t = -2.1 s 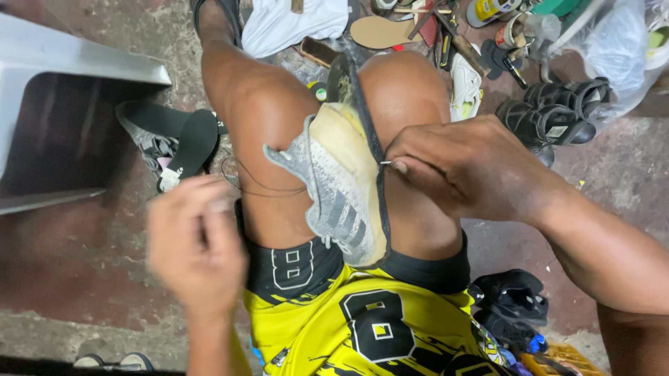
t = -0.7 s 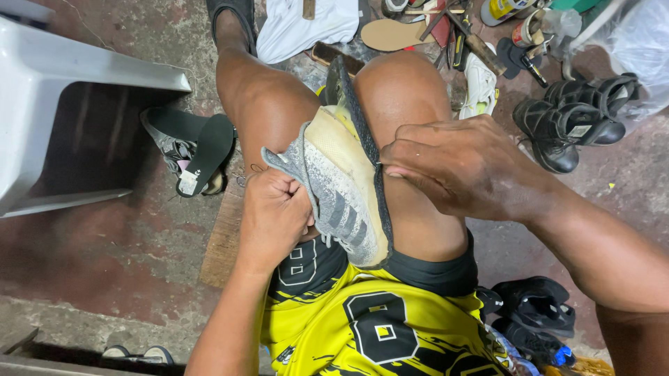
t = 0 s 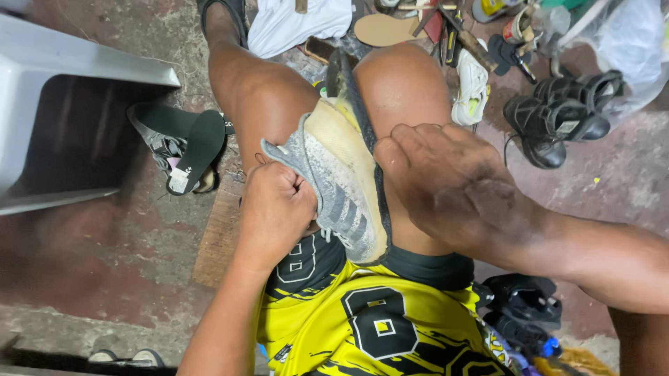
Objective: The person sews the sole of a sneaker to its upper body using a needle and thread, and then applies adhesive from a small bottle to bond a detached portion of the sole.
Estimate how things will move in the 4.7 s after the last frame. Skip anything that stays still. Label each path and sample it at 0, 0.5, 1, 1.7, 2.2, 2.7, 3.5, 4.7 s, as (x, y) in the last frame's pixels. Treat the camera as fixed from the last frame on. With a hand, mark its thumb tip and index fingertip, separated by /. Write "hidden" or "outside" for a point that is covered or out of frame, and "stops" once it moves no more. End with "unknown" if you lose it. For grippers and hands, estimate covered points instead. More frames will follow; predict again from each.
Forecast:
gray knit sneaker with black sole: (339, 180) (343, 182) (347, 177) (352, 134) (378, 169) (349, 130) (346, 135) (345, 176)
wooden-handled stitching awl: (393, 155) (398, 155) (433, 141) (450, 157) (440, 158) (491, 171) (454, 170) (409, 166)
black sewing thread: (259, 159) (388, 149) (407, 140) (422, 138) (395, 158) (415, 178) (408, 187) (263, 191)
left hand: (306, 180)/(305, 197) (311, 184)/(309, 201) (320, 172)/(319, 177) (406, 171)/(408, 154) (348, 153)/(350, 140) (406, 187)/(409, 111) (422, 187)/(396, 91) (181, 200)/(175, 248)
right hand: (403, 189)/(399, 166) (384, 171)/(431, 157) (415, 163)/(480, 146) (424, 173)/(483, 163) (404, 172)/(413, 164) (444, 182)/(451, 179) (453, 170)/(448, 142) (364, 180)/(384, 134)

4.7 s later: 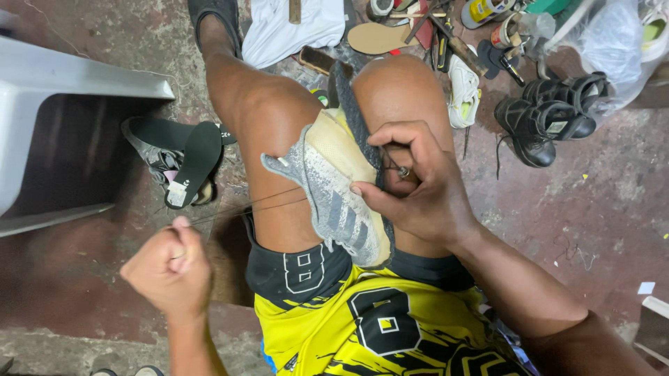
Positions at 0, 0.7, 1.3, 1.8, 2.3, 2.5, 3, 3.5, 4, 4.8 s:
gray knit sneaker with black sole: (341, 186) (340, 188) (337, 189) (330, 190) (322, 192) (328, 188) (321, 180) (343, 194) (333, 188) (331, 185)
wooden-handled stitching awl: (403, 172) (405, 173) (407, 177) (419, 179) (430, 181) (463, 156) (371, 182) (406, 153) (379, 144) (587, 140)
black sewing thread: (261, 203) (251, 172) (251, 172) (380, 164) (382, 179) (401, 168) (259, 148) (260, 152) (256, 151) (418, 154)
left hand: (180, 216)/(176, 264) (319, 196)/(308, 201) (309, 197)/(301, 208) (295, 194)/(285, 211) (283, 189)/(270, 215) (300, 194)/(300, 177) (309, 192)/(307, 190) (306, 200)/(284, 223) (300, 196)/(282, 218) (177, 219)/(172, 206)
right hand: (360, 188)/(378, 142) (360, 191)/(377, 142) (368, 199)/(385, 130) (392, 184)/(391, 152) (404, 197)/(404, 198) (439, 172)/(443, 178) (341, 188)/(357, 183) (380, 154)/(390, 165) (342, 142)/(362, 148) (603, 105)/(584, 128)

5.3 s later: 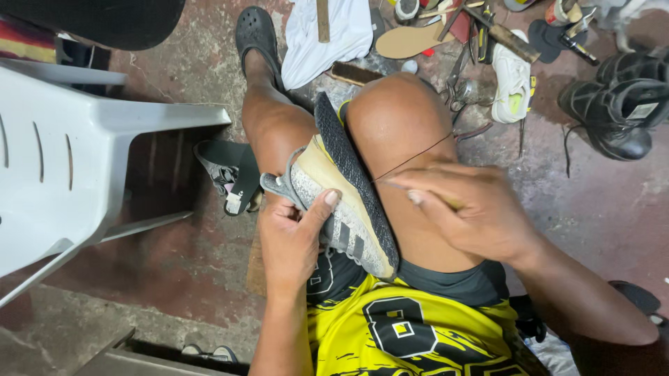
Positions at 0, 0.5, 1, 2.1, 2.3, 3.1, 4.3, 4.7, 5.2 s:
gray knit sneaker with black sole: (341, 201) (340, 197) (344, 197) (350, 193) (344, 198) (366, 188) (350, 204) (358, 200) (350, 199)
wooden-handled stitching awl: (439, 194) (413, 196) hidden hidden hidden (433, 165) (377, 187) (377, 190) (377, 182)
black sewing thread: (410, 160) (410, 160) (410, 160) (410, 160) (410, 160) (253, 219) (268, 210) stops
left hand: (332, 196)/(329, 187) (332, 194)/(332, 189) (339, 192)/(339, 192) (346, 203)/(337, 194) (340, 210)/(333, 201) (295, 224)/(288, 221) (321, 205)/(334, 208) (325, 210)/(323, 221) (321, 210)/(321, 218)
right hand: (417, 196)/(398, 176) (396, 195)/(372, 175) (408, 209)/(367, 176) (384, 196)/(385, 190) (373, 196)/(380, 189) (413, 170)/(410, 162) (383, 196)/(389, 183) (388, 198)/(385, 185) (377, 192)/(400, 178)

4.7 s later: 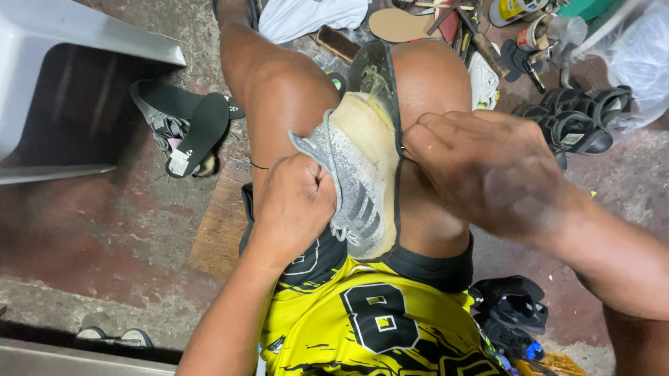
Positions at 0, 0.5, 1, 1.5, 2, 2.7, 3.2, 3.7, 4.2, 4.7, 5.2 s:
gray knit sneaker with black sole: (362, 169) (353, 167) (353, 165) (351, 167) (351, 164) (349, 127) (372, 121) (367, 120) (360, 123) (349, 124) (396, 171)
wooden-handled stitching awl: (408, 153) (403, 146) (402, 136) (394, 140) (425, 126) (454, 153) (475, 173) (459, 173) (441, 172) (423, 172) (461, 169)
black sewing thread: (258, 166) (254, 170) (254, 166) (253, 165) (405, 137) (433, 137) (412, 168) (392, 162) (400, 176) (408, 174) (429, 147)
left hand: (327, 175)/(321, 188) (323, 174)/(320, 183) (325, 166)/(326, 171) (324, 163)/(325, 168) (323, 159)/(333, 152) (416, 162)/(410, 151) (379, 165)/(398, 131) (416, 176)/(437, 93) (423, 176)/(416, 84) (414, 180)/(425, 111) (315, 87)/(302, 84)
right hand: (417, 163)/(419, 148) (401, 157)/(430, 143) (394, 150)/(433, 138) (394, 148)/(426, 137) (406, 142)/(460, 131) (427, 172)/(459, 158) (434, 186)/(439, 181) (404, 171)/(411, 158) (599, 54)/(602, 42) (424, 164)/(415, 138) (439, 181)/(443, 128)

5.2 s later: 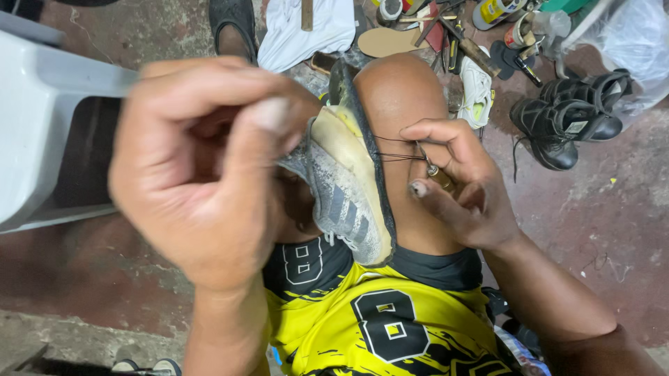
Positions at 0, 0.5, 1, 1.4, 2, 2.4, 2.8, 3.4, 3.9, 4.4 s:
gray knit sneaker with black sole: (349, 182) (337, 186) (332, 185) (333, 188) (339, 195) (344, 187) stops
wooden-handled stitching awl: (435, 172) (408, 174) (397, 170) (395, 170) (403, 174) (431, 173) (449, 163) (432, 170) (459, 135) (416, 146)
black sewing thread: (395, 156) (386, 161) (372, 160) (278, 201) (377, 160) (392, 167) (374, 153) (392, 170) (400, 154) (268, 151)
left hand: (269, 119)/(256, 119) (306, 195)/(305, 181) (271, 189)/(278, 191) (234, 210)/(216, 251) (306, 199)/(300, 182) (304, 189)/(299, 188) (300, 191)/(292, 203) (298, 189)/(293, 212) (302, 201)/(296, 203) (307, 185)/(311, 162)
right hand: (415, 186)/(414, 137) (360, 202)/(375, 134) (350, 187)/(364, 128) (346, 185)/(361, 130) (370, 202)/(387, 113) (415, 193)/(404, 121) (426, 178)/(410, 111) (410, 186)/(420, 189) (443, 141)/(434, 156) (397, 140)/(402, 157)

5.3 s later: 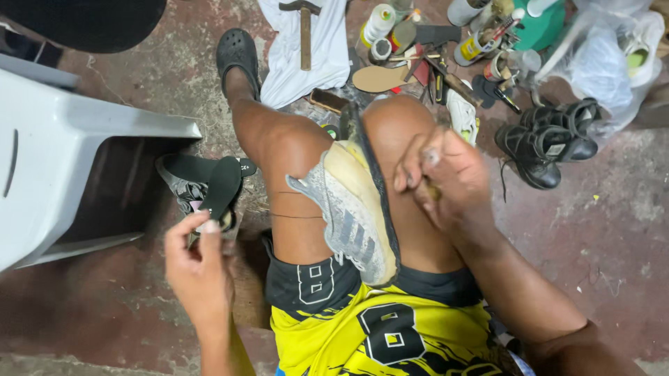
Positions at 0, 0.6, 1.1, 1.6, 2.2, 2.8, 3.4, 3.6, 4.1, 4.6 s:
gray knit sneaker with black sole: (353, 207) (374, 204) (318, 192) (326, 191) (364, 214) (419, 222) (404, 229) (413, 250) (410, 242) (398, 244)
wooden-handled stitching awl: (433, 188) (581, 212) (445, 221) (430, 229) (416, 172) (480, 188) (461, 189) (454, 189) hidden hidden
black sewing thread: (287, 216) (228, 248) (228, 248) (228, 248) (228, 248) (228, 248) hidden hidden hidden hidden
left hand: (212, 220)/(218, 217) (329, 228)/(334, 211) (271, 195)/(275, 189) (280, 194)/(281, 191) (353, 245)/(355, 220) (390, 268)/(413, 239) (364, 325)/(304, 249) (416, 287)/(415, 192) (411, 257)/(405, 186) (386, 223)/(390, 194)
right hand: (434, 160)/(433, 170) (615, 179)/(580, 191) (427, 225)/(422, 233) (406, 232)/(407, 238) (401, 209)/(386, 186) (467, 270)/(439, 191) (436, 277)/(410, 191) (446, 287)/(412, 197) (448, 270)/(415, 195) (428, 266)/(411, 202)

